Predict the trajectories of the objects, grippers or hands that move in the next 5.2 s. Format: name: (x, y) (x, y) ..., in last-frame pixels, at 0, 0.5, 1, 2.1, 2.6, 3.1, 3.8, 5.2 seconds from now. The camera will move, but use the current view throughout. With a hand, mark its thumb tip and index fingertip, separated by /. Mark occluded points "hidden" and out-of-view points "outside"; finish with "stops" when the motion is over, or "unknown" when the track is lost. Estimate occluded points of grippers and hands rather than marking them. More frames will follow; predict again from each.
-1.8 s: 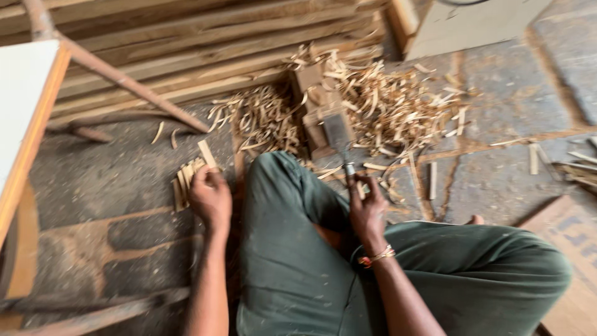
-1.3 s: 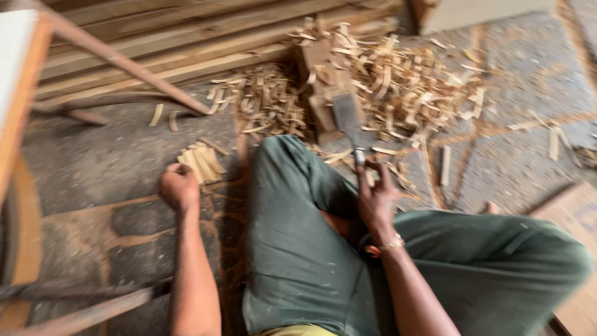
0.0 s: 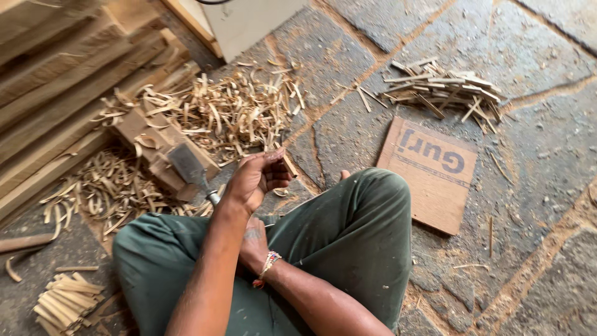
wide chisel with wooden handle: (207, 189) (215, 177) (221, 178) (235, 175) (237, 176) (234, 178) (237, 178) (251, 211)
thin wooden strip: (286, 161) (235, 181) (208, 197) (165, 172) (199, 159) (185, 162) (185, 159) (166, 163)
left hand: (278, 151)/(282, 159) (247, 180)/(239, 166) (204, 176)/(211, 169) (179, 171)/(173, 177) (205, 170)/(202, 178) (196, 171)/(194, 181) (202, 162)/(201, 172) (280, 207)/(272, 200)
right hand: (224, 230)/(232, 233) (232, 220)/(241, 213) (237, 208)/(245, 192) (242, 205)/(252, 189) (243, 204)/(254, 189) (241, 207)/(251, 190) (247, 204)/(254, 189) (273, 244)/(272, 234)

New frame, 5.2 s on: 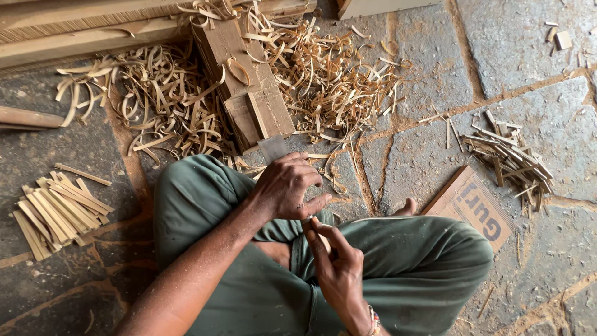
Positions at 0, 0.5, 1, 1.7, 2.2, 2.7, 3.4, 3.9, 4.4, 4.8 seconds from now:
wide chisel with wooden handle: (295, 189) (283, 148) (280, 147) (287, 142) (288, 143) (296, 190) (295, 194) (293, 182) (293, 149) (298, 194)
thin wooden strip: (258, 115) (258, 115) (234, 77) (242, 100) (241, 106) (251, 112) stops
left hand: (327, 199)/(316, 185) (316, 143)/(315, 118) (251, 77)/(243, 80) (248, 108)/(243, 113) (241, 108)/(238, 115) (330, 196)/(302, 192) (330, 192)/(296, 195) (326, 188)/(323, 155) (320, 154)/(315, 130) (335, 205)/(310, 196)
right hand: (311, 234)/(311, 222) (297, 181)/(295, 177) (292, 176)/(293, 167) (295, 173)/(297, 163) (296, 172)/(297, 163) (313, 232)/(314, 217) (309, 235)/(309, 220) (303, 221)/(303, 218) (306, 189)/(304, 177) (315, 233)/(315, 220)

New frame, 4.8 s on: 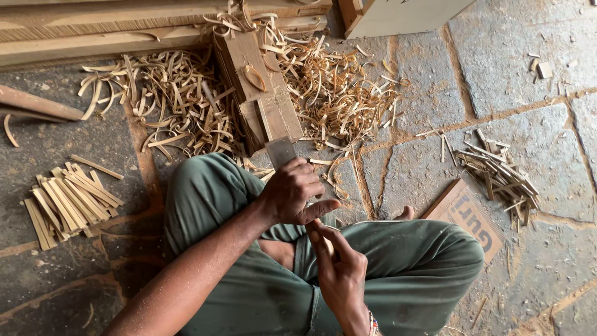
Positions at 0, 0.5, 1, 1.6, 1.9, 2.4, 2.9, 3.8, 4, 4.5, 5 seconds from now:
wide chisel with wooden handle: (301, 198) (296, 182) (300, 156) (308, 177) (308, 179) (295, 200) (292, 198) (276, 155) (277, 155) (276, 153) (306, 195)
thin wooden strip: (264, 119) (264, 119) (264, 119) (253, 112) (256, 121) (260, 122) (260, 122) hidden hidden (211, 84) (261, 107)
left hand: (337, 209)/(312, 201) (329, 189)/(327, 166) (299, 132)/(295, 125) (255, 122)/(254, 136) (256, 117)/(249, 125) (328, 197)/(301, 198) (328, 191)/(298, 195) (304, 134)/(300, 129) (304, 124)/(298, 115) (206, 78)/(205, 75) (340, 207)/(315, 194)
right hand: (317, 236)/(316, 223) (309, 218)/(307, 215) (311, 193)/(310, 182) (318, 211)/(318, 200) (319, 213)/(319, 201) (313, 241)/(312, 228) (312, 239)/(310, 227) (290, 183)/(291, 184) (289, 184)/(290, 180) (286, 184)/(288, 171) (326, 235)/(327, 218)

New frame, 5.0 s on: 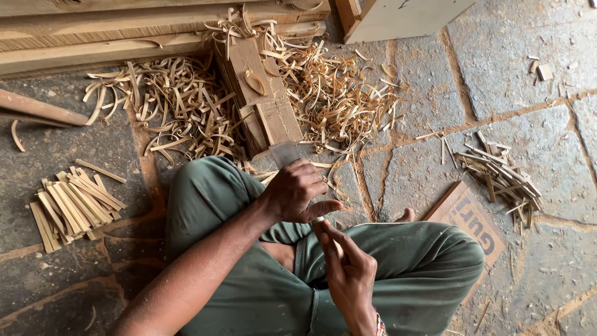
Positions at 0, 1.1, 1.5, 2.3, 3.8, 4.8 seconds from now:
wide chisel with wooden handle: (307, 198) (284, 157) (313, 166) (299, 185) (298, 152) (296, 154)
thin wooden strip: (265, 124) (265, 124) (265, 124) (265, 124) (253, 113) (251, 113)
left hand: (340, 209)/(316, 197) (313, 157)/(316, 123) (333, 182)/(333, 150) (328, 190)/(329, 160) (249, 119)/(241, 122) (239, 122)/(243, 130)
right hand: (327, 238)/(328, 221) (299, 193)/(297, 190) (328, 204)/(327, 192) (316, 224)/(315, 222) (305, 182)/(305, 175) (301, 184)/(302, 180)

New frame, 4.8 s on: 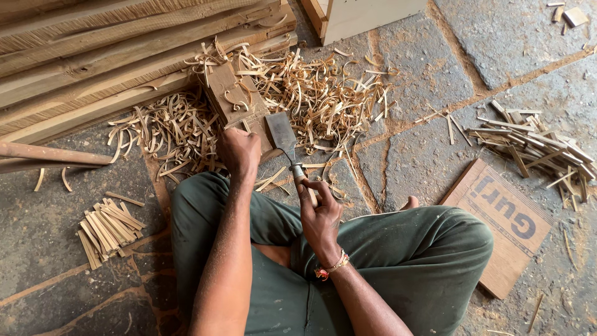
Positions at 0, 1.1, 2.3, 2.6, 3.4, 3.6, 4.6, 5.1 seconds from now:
wide chisel with wooden handle: (294, 160) (305, 201) (292, 183) (282, 157) (302, 159) (305, 180) (287, 164) (308, 164)
thin wooden strip: (247, 129) (223, 130) stops
left hand: (245, 139)/(250, 145) (331, 195)/(318, 190) (318, 172)/(321, 142) (307, 143)/(308, 116) (189, 110)/(140, 119) (304, 164)/(302, 149) (319, 159)/(316, 127) (323, 174)/(327, 149)
right hand: (302, 187)/(304, 184) (329, 236)/(327, 222) (309, 216)/(309, 213) (296, 188)/(297, 187) (316, 188)/(316, 183) (328, 214)/(328, 205) (304, 196)/(306, 200) (323, 203)/(321, 193)

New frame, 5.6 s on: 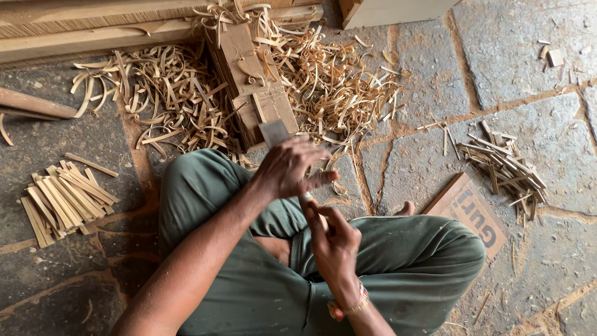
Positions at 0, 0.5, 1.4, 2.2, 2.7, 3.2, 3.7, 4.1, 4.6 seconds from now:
wide chisel with wooden handle: (296, 175) (284, 146) (293, 144) (291, 144) (291, 147) (295, 146) (301, 186) (301, 186) (293, 176)
thin wooden strip: (259, 110) (259, 110) (260, 112) (257, 112) (240, 99) (245, 111) (277, 113) stops
left hand: (330, 182)/(325, 158) (318, 133)/(316, 103) (247, 118)/(239, 113) (247, 116)/(244, 109) (240, 109)/(239, 116) (243, 100)/(238, 111) (330, 194)/(310, 184) (333, 193)/(306, 188) (320, 179)/(321, 155)
right hand: (314, 214)/(314, 211) (299, 174)/(299, 174) (300, 173)/(300, 172) (298, 173)/(297, 172) (299, 176)/(298, 176) (304, 177)/(303, 174) (320, 224)/(321, 216) (318, 225)/(319, 219) (308, 213)/(307, 213)

